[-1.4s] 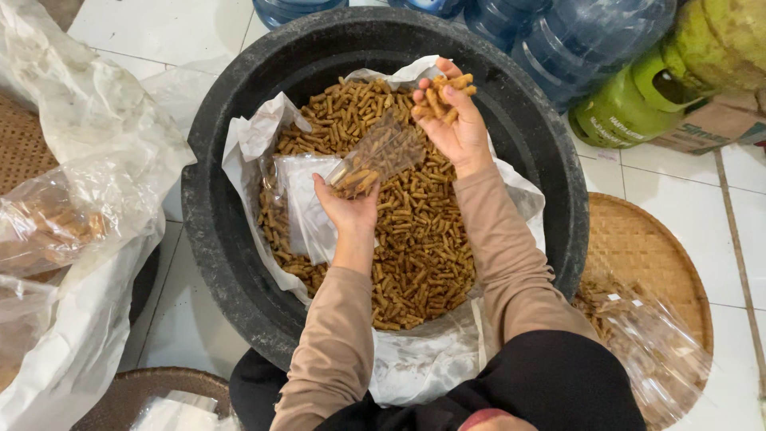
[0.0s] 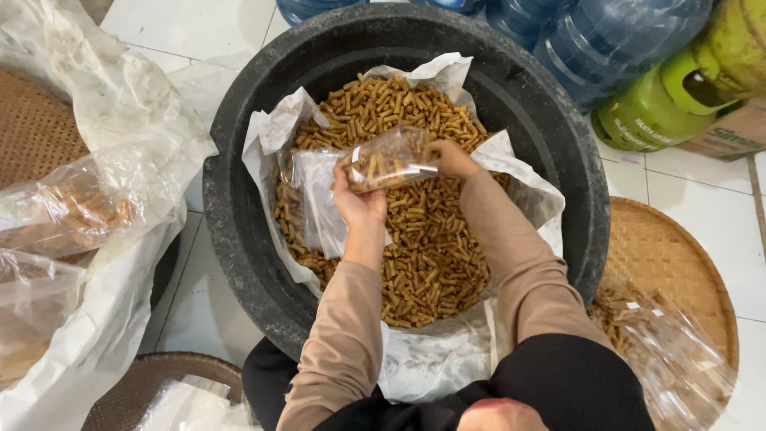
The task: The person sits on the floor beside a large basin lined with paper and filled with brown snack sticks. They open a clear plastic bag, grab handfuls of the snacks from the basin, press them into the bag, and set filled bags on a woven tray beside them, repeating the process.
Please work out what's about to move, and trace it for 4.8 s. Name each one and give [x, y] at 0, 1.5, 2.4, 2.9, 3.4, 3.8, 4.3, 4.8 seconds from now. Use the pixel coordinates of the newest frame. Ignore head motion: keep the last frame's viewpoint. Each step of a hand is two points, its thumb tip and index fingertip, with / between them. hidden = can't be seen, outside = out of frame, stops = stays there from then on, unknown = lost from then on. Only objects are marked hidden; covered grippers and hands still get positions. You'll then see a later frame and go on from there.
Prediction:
clear plastic snack bag: [385, 160] [426, 141] [659, 356] hidden hidden hidden hidden hidden
clear plastic snack bag: hidden hidden hidden hidden hidden [311, 167] [374, 123] [395, 166]
left hand: [336, 170]/[347, 155] [443, 173]/[450, 165] [366, 252]/[364, 204] [360, 213]/[354, 186] [351, 213]/[352, 195] [347, 188]/[324, 193] [370, 153]/[353, 138] [363, 149]/[378, 153]
right hand: [421, 165]/[419, 160] [461, 185]/[445, 148] [595, 341]/[613, 317] [638, 302]/[655, 288] [417, 222]/[410, 200] [443, 207]/[439, 184] [438, 196]/[434, 180] [438, 222]/[427, 218]

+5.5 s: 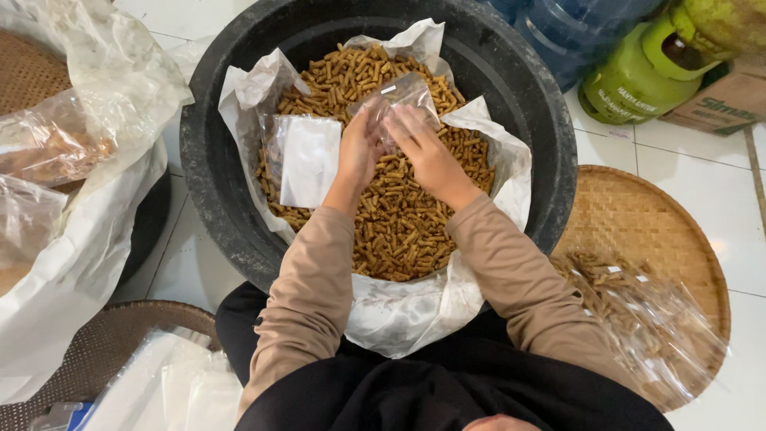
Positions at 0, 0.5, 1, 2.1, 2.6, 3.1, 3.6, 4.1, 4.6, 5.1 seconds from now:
clear plastic snack bag: [395, 105] [377, 76] [369, 103] [405, 153] [308, 108] [353, 109] [363, 109] [373, 110] [378, 109] [337, 96]
handful of brown snack sticks: hidden hidden hidden hidden hidden hidden hidden [439, 71] [385, 104] [324, 124]
left hand: [363, 113]/[380, 100] [371, 115]/[394, 112] [343, 101]/[361, 82] [411, 137]/[386, 109] [259, 108]/[253, 121] [292, 116]/[315, 124] [300, 123]/[322, 136] [314, 123]/[331, 137] [318, 121]/[347, 115] [284, 123]/[318, 106]
right hand: [415, 146]/[386, 122] [399, 148]/[382, 119] [392, 167]/[367, 140] [386, 148]/[382, 114] [448, 108]/[445, 97] [383, 149]/[420, 132] [384, 181]/[387, 157] [437, 58]/[442, 38] [411, 37]/[395, 34] [398, 108]/[423, 103]

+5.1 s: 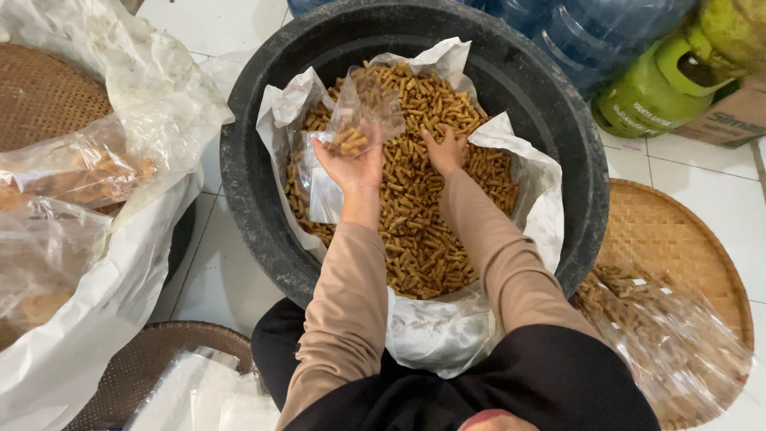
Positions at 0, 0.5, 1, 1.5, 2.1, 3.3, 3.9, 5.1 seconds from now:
clear plastic snack bag: [363, 114] [382, 124] [390, 124] [396, 133] [392, 140] [710, 270] [682, 324] hidden
handful of brown snack sticks: [349, 141] [362, 149] [369, 152] hidden hidden hidden hidden hidden
handful of brown snack sticks: hidden hidden [454, 116] [439, 90] hidden hidden hidden hidden
left hand: [311, 141]/[342, 124] [325, 144]/[349, 134] [332, 144]/[354, 135] [336, 148]/[351, 142] [336, 144]/[356, 126] [360, 213]/[321, 182] [291, 186]/[281, 178] [373, 121]/[375, 137]
right hand: [421, 125]/[444, 120] [385, 181]/[387, 156] [451, 108]/[454, 95] [477, 59]/[455, 74] [440, 138]/[428, 129] [696, 281]/[716, 263] [611, 296]/[622, 289] [430, 166]/[422, 148]

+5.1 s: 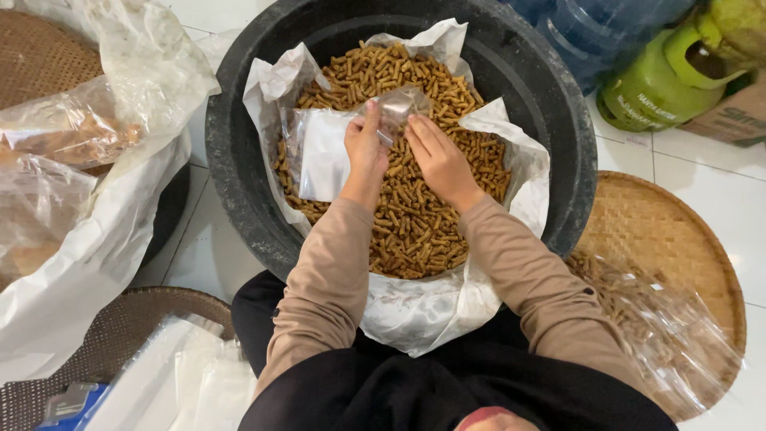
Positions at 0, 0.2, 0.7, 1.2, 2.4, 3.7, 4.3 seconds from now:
clear plastic snack bag: [395, 113] [390, 116] [403, 89] [453, 119] [387, 114] [404, 138] [403, 129]
handful of brown snack sticks: hidden hidden hidden hidden hidden [460, 116] [378, 148]
left hand: [367, 101]/[368, 117] [362, 104]/[369, 112] [396, 123]/[415, 109] [462, 159]/[450, 123] [320, 114]/[326, 121] [350, 138]/[356, 165] [341, 134]/[368, 135]
right hand: [417, 147]/[409, 127] [419, 147]/[413, 125] [422, 151]/[413, 109] [441, 116]/[447, 86] [383, 222]/[396, 186] [471, 90]/[463, 90] [483, 86]/[452, 108]

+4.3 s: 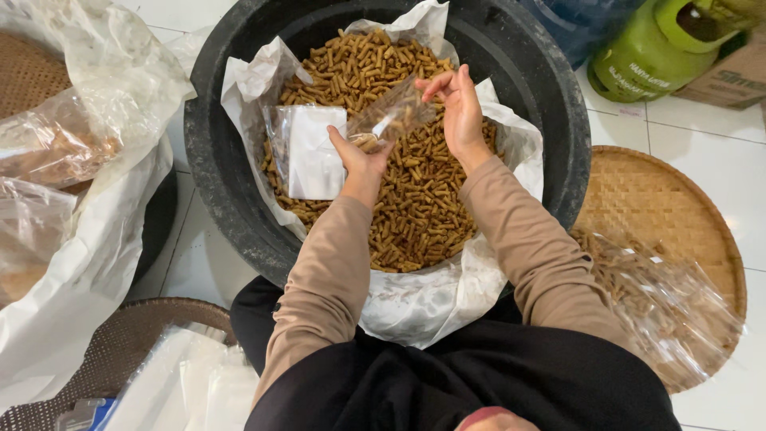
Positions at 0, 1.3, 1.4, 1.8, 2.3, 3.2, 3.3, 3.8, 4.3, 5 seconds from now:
clear plastic snack bag: [390, 117] [375, 82] [373, 83] [382, 97] [403, 106] [353, 85] [353, 86] [359, 92] [386, 117] [333, 90]
handful of brown snack sticks: hidden hidden [386, 195] [451, 70] [449, 75] hidden hidden hidden hidden hidden
left hand: [326, 128]/[354, 126] [305, 104]/[332, 115] [306, 101]/[333, 113] [318, 105]/[330, 129] [338, 112]/[353, 123] [294, 130]/[324, 93] [295, 129]/[326, 95] [297, 131]/[326, 106] [324, 132]/[355, 111] [281, 109]/[297, 85]
right hand: [467, 67]/[437, 93] [386, 226]/[368, 206] [381, 210]/[372, 196] [457, 45]/[443, 47] [469, 43]/[459, 32] [392, 203]/[379, 182] [389, 205]/[378, 196] [399, 149]/[398, 145] [416, 114]/[410, 90] [385, 237]/[366, 197]

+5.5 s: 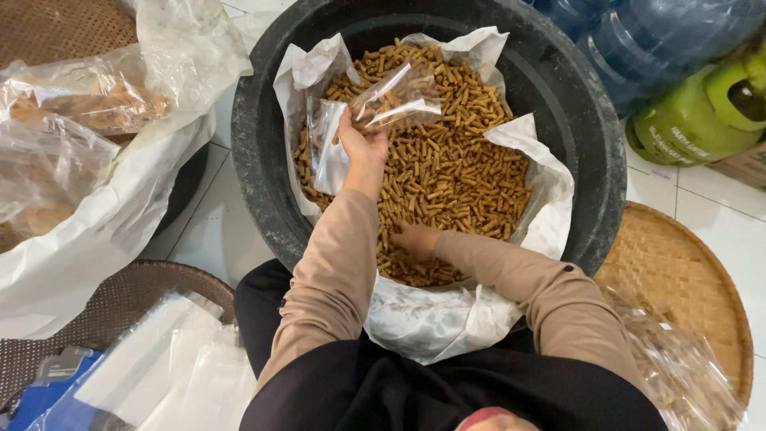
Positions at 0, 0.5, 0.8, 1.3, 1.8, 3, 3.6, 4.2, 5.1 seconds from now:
clear plastic snack bag: [393, 101] [407, 110] [427, 134] [489, 165] [708, 293] hidden [674, 338] stops
clear plastic snack bag: hidden hidden hidden hidden hidden [334, 100] [434, 116] [402, 121] [438, 79]
left hand: [343, 107]/[356, 104] [356, 113]/[366, 106] [388, 108]/[407, 104] [449, 132]/[469, 138] [391, 198]/[374, 144] [306, 134]/[308, 130] [401, 104]/[402, 100] [407, 103]/[395, 99] [431, 111]/[425, 95]
right hand: [412, 263]/[393, 245] [470, 113]/[474, 110] [453, 132]/[447, 119] [490, 203]/[498, 173] [659, 300]/[710, 283] [618, 177]/[625, 165] [453, 148]/[451, 136] [443, 157]/[439, 134] [440, 162]/[427, 125]

